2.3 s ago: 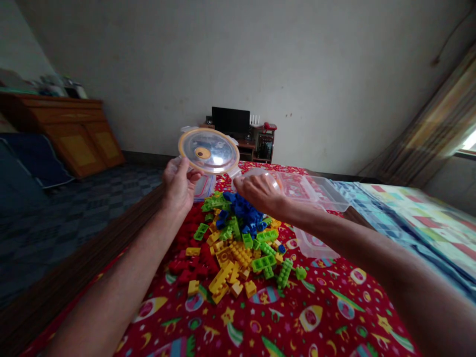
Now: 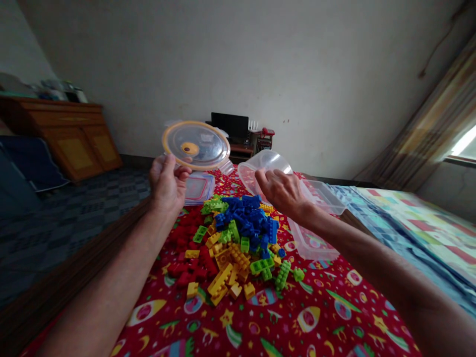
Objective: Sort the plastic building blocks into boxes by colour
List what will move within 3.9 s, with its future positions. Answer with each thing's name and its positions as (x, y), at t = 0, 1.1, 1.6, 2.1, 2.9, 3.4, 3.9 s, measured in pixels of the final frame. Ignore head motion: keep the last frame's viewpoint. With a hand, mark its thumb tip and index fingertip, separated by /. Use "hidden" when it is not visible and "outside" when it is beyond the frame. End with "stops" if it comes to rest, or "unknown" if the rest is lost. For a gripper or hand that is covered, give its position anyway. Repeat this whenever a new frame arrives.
round clear lid with yellow rim: (196, 146) (202, 144) (199, 177) (189, 185) (193, 185) stops
round clear plastic container: (265, 174) (334, 186) (354, 225) (349, 224) (347, 214) stops
left hand: (172, 156)/(173, 157) (176, 151)/(175, 155) (189, 188)/(195, 189) (182, 196)/(187, 194) (181, 190)/(178, 185) (199, 188)/(203, 188) (218, 188)/(222, 192)
right hand: (268, 183)/(257, 177) (358, 179)/(357, 185) (374, 221)/(377, 222) (368, 223)/(368, 222) (312, 187)/(312, 191) (284, 189)/(282, 188) (282, 176)/(280, 178)

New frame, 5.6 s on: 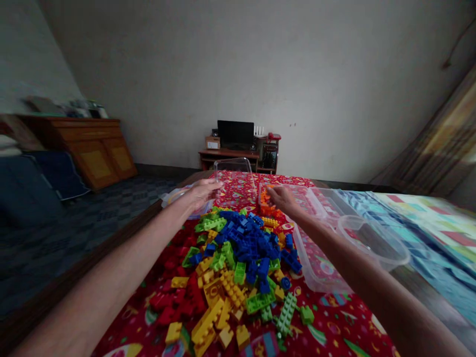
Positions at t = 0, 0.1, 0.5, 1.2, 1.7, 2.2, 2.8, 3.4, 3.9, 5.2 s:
small square clear lid: (233, 177) (224, 180) (195, 194) (190, 195) stops
small square clear container: (271, 200) (271, 200) (271, 200) (271, 194) (251, 203) (255, 200) (252, 202) (255, 196) (259, 190) (269, 195)
right hand: (269, 190)/(268, 200) (273, 196)/(274, 199) (284, 198)/(285, 199) (286, 190)/(284, 192) (271, 192)/(266, 192) (274, 196)/(266, 188) (271, 214)/(258, 212) (271, 217)/(261, 215) (280, 198)/(273, 194) (283, 196)/(282, 196)

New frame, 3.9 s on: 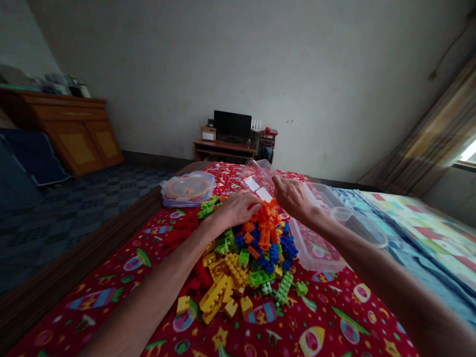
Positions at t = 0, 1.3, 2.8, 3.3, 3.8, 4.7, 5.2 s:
small square clear container: (260, 180) (267, 186) stops
left hand: (260, 205)/(261, 205) (268, 212)/(271, 205) (248, 236)/(244, 205) (216, 301)/(222, 249) (194, 241)/(191, 220) (183, 208)/(176, 191) (177, 202)/(181, 188)
right hand: (281, 187)/(273, 185) (280, 188)/(279, 189) (255, 254)/(251, 224) (267, 294)/(262, 237) (214, 280)/(214, 231) (250, 227)/(246, 224) (253, 215)/(257, 225)

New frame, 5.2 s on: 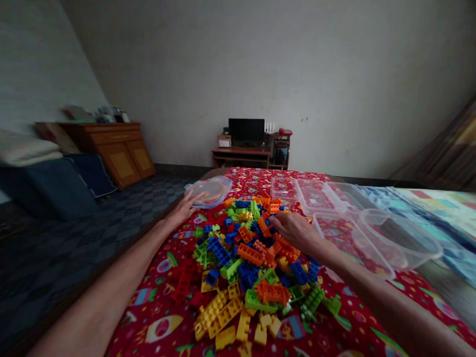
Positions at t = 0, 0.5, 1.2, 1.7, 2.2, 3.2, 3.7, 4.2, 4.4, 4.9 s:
left hand: (199, 208)/(202, 194) (224, 207)/(228, 201) (201, 222)/(205, 207) (213, 279)/(206, 232) (235, 224)/(235, 197) (231, 281)/(219, 228) (227, 232)/(218, 203) (208, 239)/(198, 209) (220, 240)/(211, 208) (218, 234)/(217, 215)
right hand: (273, 219)/(277, 230) (263, 207)/(266, 212) (249, 186)/(253, 189) (242, 202)/(246, 206) (248, 199)/(246, 201) (247, 268)/(247, 220) (253, 211)/(246, 192) (260, 216)/(265, 208) (247, 222)/(255, 211) (277, 200)/(272, 198)

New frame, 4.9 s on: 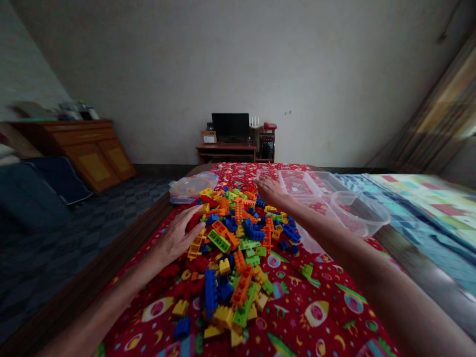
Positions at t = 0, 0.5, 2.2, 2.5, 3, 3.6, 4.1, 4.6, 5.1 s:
left hand: (203, 223)/(202, 207) (195, 222)/(203, 214) (194, 253)/(202, 228) (187, 257)/(197, 234) (182, 262)/(191, 238) (221, 338)/(245, 317) (220, 232)/(221, 209) (190, 221)/(198, 209) (189, 222)/(200, 208)
right hand: (259, 189)/(255, 188) (281, 190)/(276, 190) (312, 238)/(306, 235) (312, 231)/(306, 220) (353, 216)/(342, 209) (273, 311)/(250, 275) (247, 218)/(241, 200) (304, 185)/(308, 186) (309, 185)/(309, 184)

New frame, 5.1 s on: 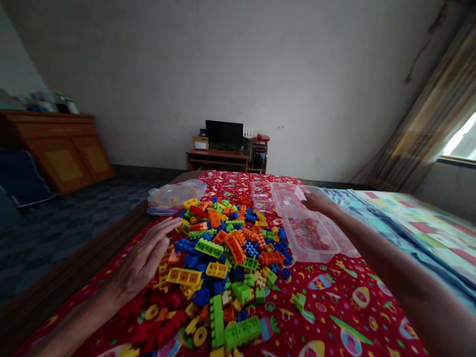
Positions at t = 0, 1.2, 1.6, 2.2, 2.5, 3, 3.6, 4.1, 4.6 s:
pile of multicoloured building blocks: (218, 266) (207, 265) (212, 268) (212, 272) (210, 274) (215, 269) (214, 270) (217, 270) (221, 277)
left hand: (167, 242)/(182, 224) (151, 227)/(160, 214) (181, 214)/(186, 209) (193, 205)/(199, 198) (155, 257)/(163, 238) (172, 215)/(176, 214) (220, 208)/(225, 211) (196, 243)/(207, 216) (178, 350)/(172, 279)
right hand: (302, 201)/(302, 199) (198, 199)/(204, 199) (208, 208)/(214, 211) (232, 204)/(235, 212) (224, 257)/(217, 244) unknown

